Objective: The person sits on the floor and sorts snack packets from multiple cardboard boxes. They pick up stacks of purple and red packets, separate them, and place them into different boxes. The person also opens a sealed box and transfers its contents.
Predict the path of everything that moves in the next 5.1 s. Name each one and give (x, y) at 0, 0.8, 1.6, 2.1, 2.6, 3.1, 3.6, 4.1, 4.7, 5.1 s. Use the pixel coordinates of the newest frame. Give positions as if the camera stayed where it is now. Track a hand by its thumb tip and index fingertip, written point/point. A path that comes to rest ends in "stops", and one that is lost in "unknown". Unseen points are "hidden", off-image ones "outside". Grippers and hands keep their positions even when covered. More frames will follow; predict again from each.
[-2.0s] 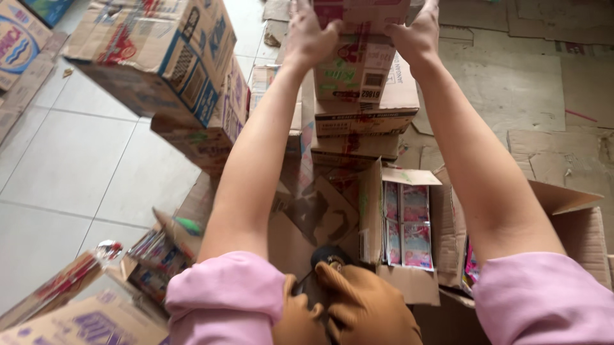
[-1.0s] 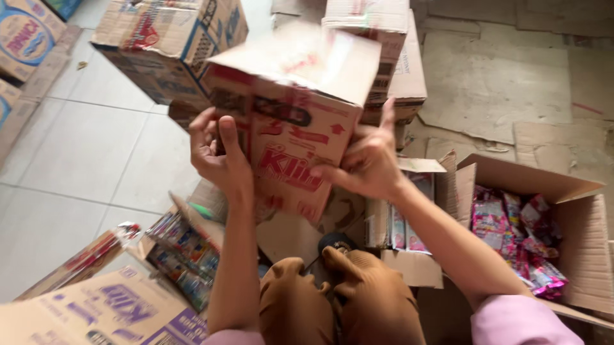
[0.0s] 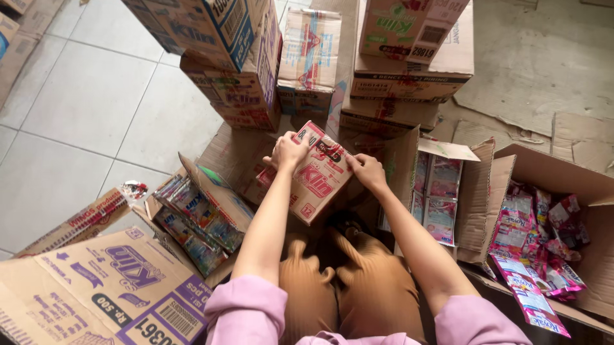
small cardboard box with red Klin print: (309, 172) (315, 190) (311, 200) (309, 200) (306, 195) stops
strip of red-printed packing tape: hidden hidden hidden hidden hidden (323, 192) (325, 192) (388, 167) (411, 166) (410, 170)
left hand: (312, 134)/(298, 137) (339, 156)/(331, 146) (332, 158)/(327, 149) (333, 155)/(327, 150) (297, 161)/(297, 153) (276, 225)/(262, 189) (281, 224)/(258, 179) (284, 222)/(258, 178) (320, 228)/(315, 185) (320, 227)/(307, 189)
right hand: (346, 155)/(349, 158) (353, 194)/(360, 180) (318, 180)/(331, 168) (331, 176)/(342, 187) (309, 166)/(319, 186) (251, 183)/(268, 199) (318, 168)/(333, 183) (425, 119)/(427, 119) (328, 191)/(340, 159) (340, 185)/(354, 180)

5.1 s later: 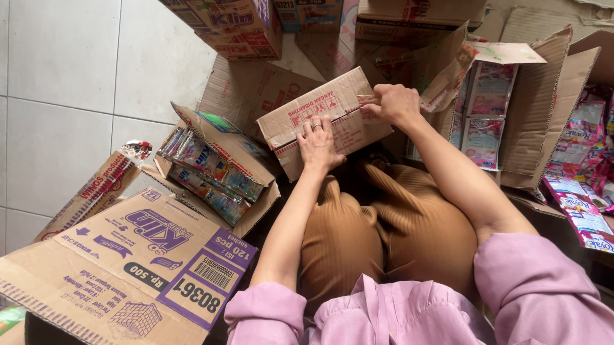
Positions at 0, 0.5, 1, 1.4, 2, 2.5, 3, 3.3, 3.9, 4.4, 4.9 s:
small cardboard box with red Klin print: (324, 122) (327, 121) (330, 120) (326, 122) (326, 116) (330, 120) (329, 120) (327, 123) (330, 122) (330, 118) (328, 100)
strip of red-printed packing tape: (446, 81) (442, 73) (393, 89) (431, 99) (431, 99) (431, 99) (431, 99) (431, 99) (431, 99) (431, 99) (442, 64)
stack of red Klin sachets: hidden hidden hidden hidden (328, 122) (328, 122) (328, 122) (328, 122) (328, 122) (328, 122) (324, 96)
left hand: (342, 158)/(324, 119) (346, 158)/(324, 119) (344, 145)/(339, 135) (338, 158)/(334, 149) (329, 146)/(320, 144) (305, 159)/(285, 133) (315, 144)/(258, 118) (313, 148)/(258, 121) (288, 108)/(269, 82) (292, 95)/(266, 70) (245, 128)/(230, 122)
right hand: (362, 110)/(378, 101) (395, 91)/(405, 82) (387, 76)/(389, 55) (361, 133)/(354, 133) (370, 112)/(361, 108) (409, 81)/(414, 72) (371, 126)/(405, 117) (376, 130)/(394, 103) (352, 181)/(342, 147) (344, 170)/(339, 154) (317, 147)/(323, 127)

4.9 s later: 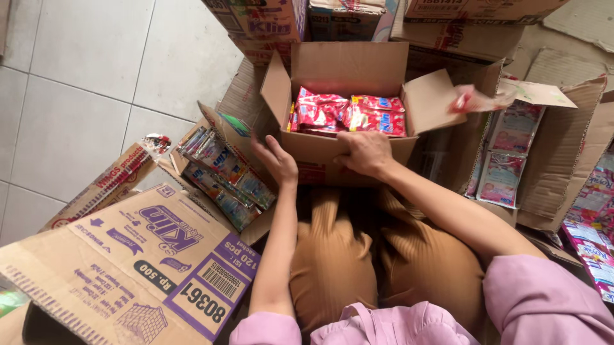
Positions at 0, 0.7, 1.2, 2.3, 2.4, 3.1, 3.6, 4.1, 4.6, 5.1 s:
small cardboard box with red Klin print: (350, 117) (336, 118) (290, 125) (352, 96) (340, 92) (309, 111) (298, 115) (258, 96) (252, 102) (261, 106)
strip of red-printed packing tape: (478, 100) (497, 169) (490, 192) hidden hidden hidden hidden hidden hidden hidden
stack of red Klin sachets: (348, 113) (342, 89) hidden hidden hidden hidden hidden hidden hidden (349, 79)
left hand: (265, 135)/(250, 127) (249, 163)/(266, 137) (256, 135)/(280, 129) (263, 78)/(270, 80) (235, 88)/(251, 89) (235, 111)/(207, 97) (275, 138)/(236, 107) (234, 126)/(194, 106) (264, 130)/(225, 108) (331, 132)/(310, 111)
right hand: (334, 162)/(342, 143) (316, 145)/(331, 120) (332, 130)/(333, 116) (451, 70)/(422, 58) (426, 83)/(415, 58) (283, 156)/(279, 133) (365, 106)/(368, 53) (349, 108)/(360, 70) (328, 112)/(326, 87) (364, 89)/(366, 88)

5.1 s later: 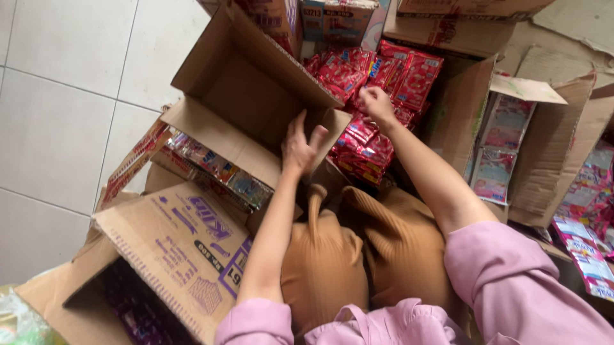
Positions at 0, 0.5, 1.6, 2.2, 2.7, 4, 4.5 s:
small cardboard box with red Klin print: (254, 101) (253, 106) (253, 106) (261, 96) (266, 110) stops
stack of red Klin sachets: (343, 75) (347, 77) (358, 85) (371, 89) (364, 209) (371, 243) (392, 278)
left hand: (326, 128)/(305, 107) (343, 141)/(331, 103) (345, 143)/(327, 106) (332, 120)/(323, 95) (299, 167)/(336, 152) (354, 237)/(339, 186) (392, 282)/(363, 220)
right hand: (359, 85)/(361, 84) (330, 87)/(368, 59) (350, 94)/(362, 96) (383, 94)/(383, 87) (385, 275)/(379, 265) (424, 187)/(417, 168) (410, 264)/(422, 204)

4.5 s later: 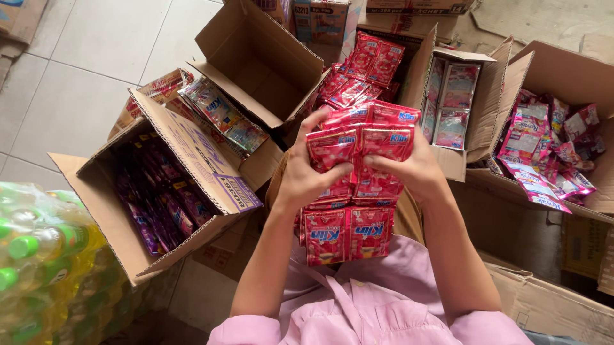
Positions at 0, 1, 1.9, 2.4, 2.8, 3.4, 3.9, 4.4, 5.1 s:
stack of red Klin sachets: (357, 180) (369, 182) (353, 192) (356, 192) (352, 194) (364, 185) (351, 176) (287, 141) (241, 109)
narrow bundle of red Klin sachets: hidden hidden hidden hidden hidden hidden (418, 180) (487, 148) (366, 68)
left hand: (353, 169)/(327, 112) (334, 137)/(316, 128) (342, 215)/(307, 183) (344, 213)/(324, 178) (348, 219)/(339, 183) (349, 208)/(344, 177) (340, 202)/(330, 178) (316, 166)/(277, 146) (249, 106)/(230, 93)
right hand: (370, 162)/(380, 122) (393, 136)/(406, 123) (368, 217)/(389, 195) (378, 208)/(378, 189) (361, 220)/(372, 179) (382, 208)/(377, 191) (389, 203)/(389, 190) (429, 155)/(462, 141) (356, 103)/(359, 80)

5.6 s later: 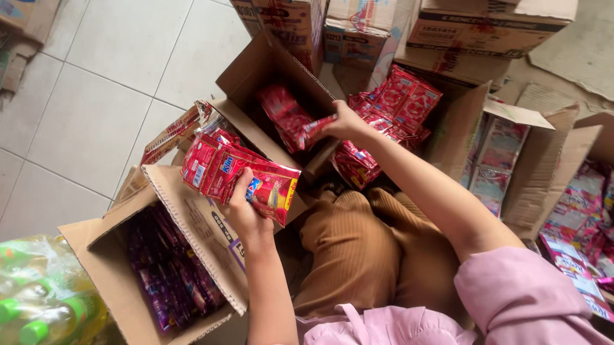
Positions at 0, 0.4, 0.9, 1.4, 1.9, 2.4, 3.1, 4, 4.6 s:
stack of red Klin sachets: (240, 175) (260, 125) (291, 123) stops
stack of red Klin sachets: (391, 115) (391, 115) (391, 115) (393, 120) (385, 119) (379, 136) (382, 142) (380, 141) (385, 136)
left hand: (246, 171)/(227, 159) (267, 124)/(248, 114) (307, 117)/(289, 106) (385, 112)/(376, 98) (376, 157)/(357, 137) (369, 156)/(363, 155) (383, 163)/(348, 128) (372, 148)/(367, 143) (374, 141)/(373, 128)
right hand: (314, 132)/(326, 106) (356, 129)/(355, 117) (397, 123)/(409, 119) (409, 106)/(441, 109) (397, 110)/(424, 101) (386, 155)/(390, 126) (381, 139)/(414, 127) (381, 142)/(403, 130) (395, 133)/(385, 128)

